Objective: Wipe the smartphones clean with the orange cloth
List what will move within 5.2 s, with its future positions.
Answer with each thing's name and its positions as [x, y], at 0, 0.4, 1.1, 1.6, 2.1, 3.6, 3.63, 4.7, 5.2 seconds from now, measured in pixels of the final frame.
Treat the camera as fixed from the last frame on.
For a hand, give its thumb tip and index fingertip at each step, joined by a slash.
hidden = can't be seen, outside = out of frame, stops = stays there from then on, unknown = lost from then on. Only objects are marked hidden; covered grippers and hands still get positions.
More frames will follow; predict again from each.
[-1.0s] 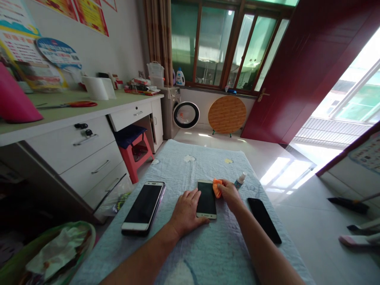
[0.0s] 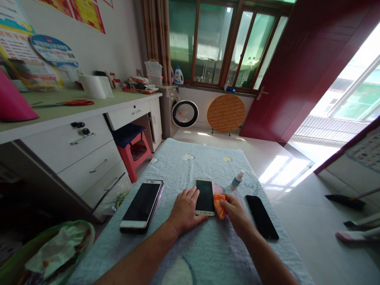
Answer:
orange cloth: [220, 205] [216, 185] [220, 209] [225, 221] [208, 195] [200, 207] [200, 206] [201, 188] [213, 214]
left hand: [207, 217]/[200, 192] [208, 218]/[201, 193] [207, 217]/[200, 192] [208, 216]/[200, 191] [211, 212]/[201, 193] [206, 217]/[200, 184] [206, 218]/[200, 184] [209, 220]/[202, 197] [214, 216]/[201, 204]
right hand: [218, 201]/[215, 201] [216, 184]/[212, 182] [219, 206]/[214, 203] [223, 216]/[217, 215] [208, 199]/[203, 202] [202, 210]/[198, 215] [201, 208]/[197, 213] [202, 190]/[197, 193] [219, 216]/[212, 222]

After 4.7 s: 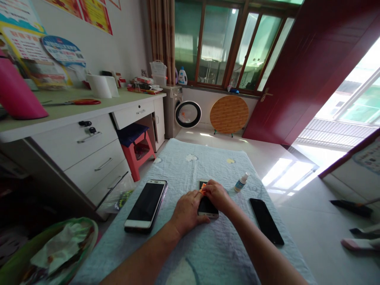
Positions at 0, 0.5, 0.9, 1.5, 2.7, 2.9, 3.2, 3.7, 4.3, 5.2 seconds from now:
orange cloth: [204, 189] [216, 217] [224, 206] [226, 199] [229, 194] [228, 195] [231, 204] [230, 198] [230, 194] [232, 203]
left hand: [212, 222]/[206, 198] [217, 218]/[205, 206] [209, 225]/[215, 210] [214, 220]/[208, 189] [203, 208]/[200, 189] stops
right hand: [205, 192]/[201, 194] [222, 219]/[215, 225] [227, 206]/[220, 205] [228, 198]/[223, 197] [231, 193]/[227, 193] [230, 193]/[226, 193] [233, 199]/[227, 200] [231, 194]/[226, 195] [231, 189]/[228, 189] [229, 198]/[226, 201]

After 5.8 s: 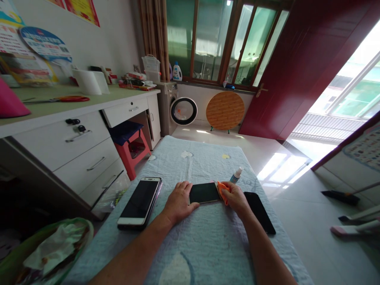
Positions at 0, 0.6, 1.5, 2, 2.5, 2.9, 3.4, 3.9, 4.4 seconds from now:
orange cloth: [223, 192] [226, 199] [219, 186] [210, 198] [204, 210] [212, 196] [201, 203] [207, 207] [204, 205]
left hand: [198, 204]/[195, 186] [199, 201]/[193, 187] [206, 221]/[197, 196] [210, 223]/[197, 200] [209, 216]/[200, 194] [207, 217]/[200, 196] [205, 213]/[201, 198] [208, 211]/[201, 196] [208, 212]/[201, 198]
right hand: [223, 189]/[218, 186] [225, 196]/[221, 195] [220, 189]/[215, 188] [213, 202]/[206, 205] [208, 214]/[202, 219] [214, 198]/[208, 199] [202, 209]/[196, 214] [210, 212]/[203, 216] [203, 209]/[199, 215]

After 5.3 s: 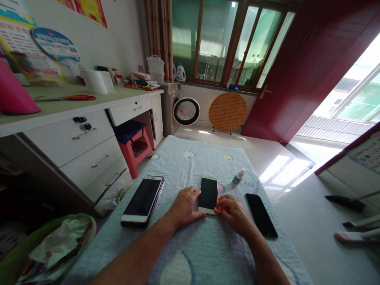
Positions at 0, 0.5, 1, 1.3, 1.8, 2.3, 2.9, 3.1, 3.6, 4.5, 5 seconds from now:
orange cloth: [218, 207] [211, 207] [195, 205] [203, 208] [218, 200] [217, 211] [215, 183] [215, 181] [202, 179] [200, 180] [200, 196]
left hand: [206, 216]/[203, 194] [201, 213]/[201, 197] [202, 212]/[200, 207] [204, 211]/[203, 203] [209, 217]/[204, 204] [206, 219]/[202, 217] [206, 221]/[208, 209] [205, 221]/[207, 209] [207, 221]/[208, 210] [207, 220]/[208, 209] [206, 221]/[204, 215]
right hand: [224, 210]/[216, 211] [213, 209]/[209, 212] [198, 205]/[194, 207] [205, 208]/[203, 212] [219, 198]/[220, 203] [215, 209]/[216, 216] [216, 183]/[214, 185] [215, 180]/[213, 183] [203, 178]/[201, 182] [202, 179]/[200, 183] [202, 194]/[200, 197]

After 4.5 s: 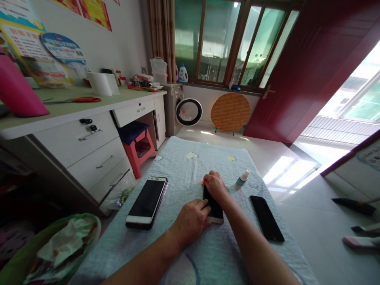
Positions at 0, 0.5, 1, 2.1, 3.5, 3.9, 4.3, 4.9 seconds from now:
white and gold smartphone: [213, 203] [214, 203] [213, 202] [213, 201] [201, 190] [207, 195] [206, 199] [205, 199]
orange cloth: [204, 181] [204, 198] [212, 180] [231, 206] [221, 208] [227, 204] [223, 204] [214, 203]
left hand: [211, 222]/[212, 211] [210, 223]/[208, 217] [211, 223]/[207, 220] [211, 224]/[210, 210] [200, 205]/[198, 186] [207, 207]/[202, 187] [204, 216]/[201, 191] [209, 222]/[200, 189]
right hand: [206, 181]/[203, 184] [206, 196]/[204, 199] [213, 180]/[211, 182] [226, 203]/[226, 204] [219, 201]/[219, 201] [225, 196]/[225, 197] [217, 197]/[219, 200] [212, 203]/[210, 205]

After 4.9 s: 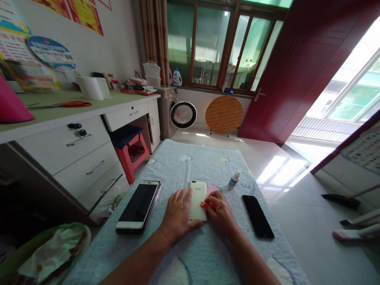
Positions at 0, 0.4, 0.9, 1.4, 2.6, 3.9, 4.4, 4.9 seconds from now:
orange cloth: [207, 204] [207, 212] [206, 206] [204, 185] [207, 184] [197, 181] [202, 181] [196, 181]
left hand: [202, 224]/[193, 191] [204, 224]/[196, 196] [204, 224]/[196, 198] [205, 223]/[199, 200] [193, 220]/[198, 199] [198, 224]/[201, 201] stops
right hand: [205, 204]/[203, 206] [204, 213]/[203, 216] [205, 205]/[203, 208] [204, 185]/[203, 187] [207, 183]/[206, 185] [198, 179]/[196, 182] [202, 180]/[200, 182] [197, 180]/[195, 181]

